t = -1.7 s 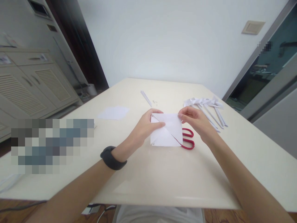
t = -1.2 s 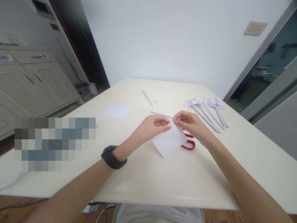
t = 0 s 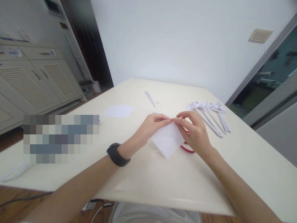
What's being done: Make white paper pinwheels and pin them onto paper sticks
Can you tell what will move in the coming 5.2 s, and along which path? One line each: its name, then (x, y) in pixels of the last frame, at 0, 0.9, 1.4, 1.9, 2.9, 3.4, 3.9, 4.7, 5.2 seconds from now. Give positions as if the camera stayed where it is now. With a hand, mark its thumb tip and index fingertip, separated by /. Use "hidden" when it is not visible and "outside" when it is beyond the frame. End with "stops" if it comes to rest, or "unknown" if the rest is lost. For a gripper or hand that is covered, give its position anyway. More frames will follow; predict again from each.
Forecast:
left hand: (172, 119)/(174, 123) (174, 123)/(175, 125) (175, 125)/(175, 126) (177, 123)/(176, 125) (175, 124)/(175, 127) stops
right hand: (180, 123)/(173, 121) (178, 122)/(174, 121) (177, 122)/(177, 125) (179, 121)/(178, 124) (177, 123)/(177, 125) stops

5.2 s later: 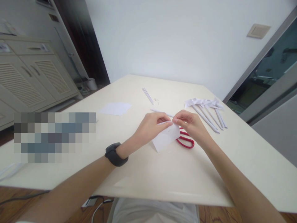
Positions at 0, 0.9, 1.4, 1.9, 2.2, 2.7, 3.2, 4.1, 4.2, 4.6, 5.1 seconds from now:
white paper square with diagonal slits: (165, 134) (166, 135) (164, 135) (167, 131) (168, 131) (171, 124) (174, 138) (175, 137) (175, 137) (175, 139) (174, 151)
left hand: (172, 123)/(173, 125) (170, 121)/(171, 124) (170, 120)/(170, 122) (168, 119)/(170, 121) (168, 120)/(171, 121) (170, 118)/(173, 120) (175, 120)/(174, 121) (176, 120)/(176, 121) (176, 120)/(176, 122) (176, 121)/(176, 122) (176, 128)/(179, 129)
right hand: (175, 120)/(174, 123) (175, 119)/(175, 121) (174, 121)/(173, 123) (176, 121)/(174, 122) (177, 121)/(175, 122) (177, 119)/(176, 120) (177, 120)/(176, 121) (178, 119)/(178, 120) (178, 120)/(177, 120) (179, 121)/(178, 122) (179, 126)/(178, 129)

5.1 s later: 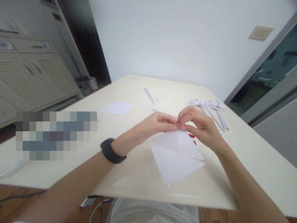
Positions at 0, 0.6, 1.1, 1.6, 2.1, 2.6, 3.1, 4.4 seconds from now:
white paper square with diagonal slits: (177, 152) (173, 146) (172, 144) (170, 141) (167, 138) (163, 129) (161, 126) (163, 123)
red-handled scissors: (192, 138) (192, 138) (192, 138) (192, 138) (192, 138) (192, 138) (180, 135) (182, 120)
left hand: (179, 128)/(181, 130) (179, 123)/(179, 123) (177, 120)/(180, 122) (175, 119)/(179, 122) (177, 122)/(179, 121) (174, 120)/(176, 121) (173, 113)/(171, 114) (174, 117)/(176, 117)
right hand: (182, 126)/(181, 129) (183, 121)/(183, 125) (182, 120)/(182, 121) (182, 119)/(183, 122) (181, 121)/(180, 123) (185, 119)/(183, 120) (191, 139)/(189, 135) (175, 126)/(182, 118)

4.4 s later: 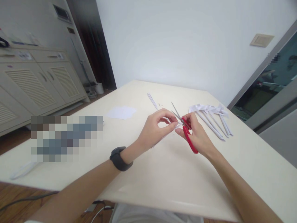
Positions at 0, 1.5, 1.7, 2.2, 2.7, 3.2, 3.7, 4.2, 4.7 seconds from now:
white paper square with diagonal slits: (166, 129) (171, 129) stops

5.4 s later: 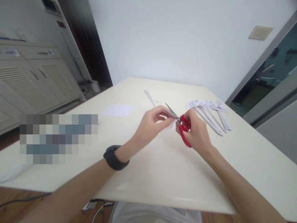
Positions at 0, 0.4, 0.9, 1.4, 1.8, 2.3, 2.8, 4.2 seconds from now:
white paper square with diagonal slits: (169, 126) (169, 125) (163, 144) (167, 139) (167, 139) (169, 139) (169, 139) (169, 123)
red-handled scissors: (180, 122) (181, 126) (184, 128) stops
left hand: (173, 118)/(174, 117) (172, 118)/(172, 119) (173, 127)/(172, 126) (175, 124)/(172, 120) (171, 123)/(171, 118) (170, 123)/(170, 118) (170, 125)/(173, 120) (170, 118)/(170, 114)
right hand: (179, 127)/(185, 123) (180, 128)/(184, 124) (179, 121)/(178, 125) (176, 124)/(174, 124) (175, 124)/(174, 122) (174, 126)/(172, 122) (176, 124)/(174, 125) (184, 116)/(181, 117)

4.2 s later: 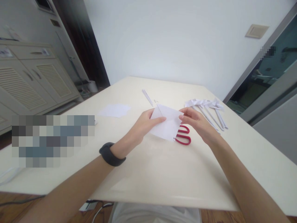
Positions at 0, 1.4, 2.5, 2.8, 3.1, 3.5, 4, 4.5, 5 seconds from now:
white paper square with diagonal slits: (166, 122) (174, 141) (170, 139) (168, 139) (169, 137) (169, 136) (168, 137) (169, 138) (170, 140)
left hand: (167, 117)/(167, 114) (173, 124)/(170, 132) (171, 121)/(173, 124) (170, 121)/(172, 123) (171, 119)/(172, 123) (171, 119)/(173, 121) (170, 120)/(171, 122) (171, 122)/(170, 123) (171, 124)/(172, 124)
right hand: (181, 116)/(178, 116) (174, 122)/(173, 123) (176, 122)/(173, 123) (175, 124)/(171, 124) (177, 124)/(171, 124) (180, 122)/(172, 122) (175, 122)/(173, 123) (174, 121)/(174, 122) (177, 117)/(177, 121)

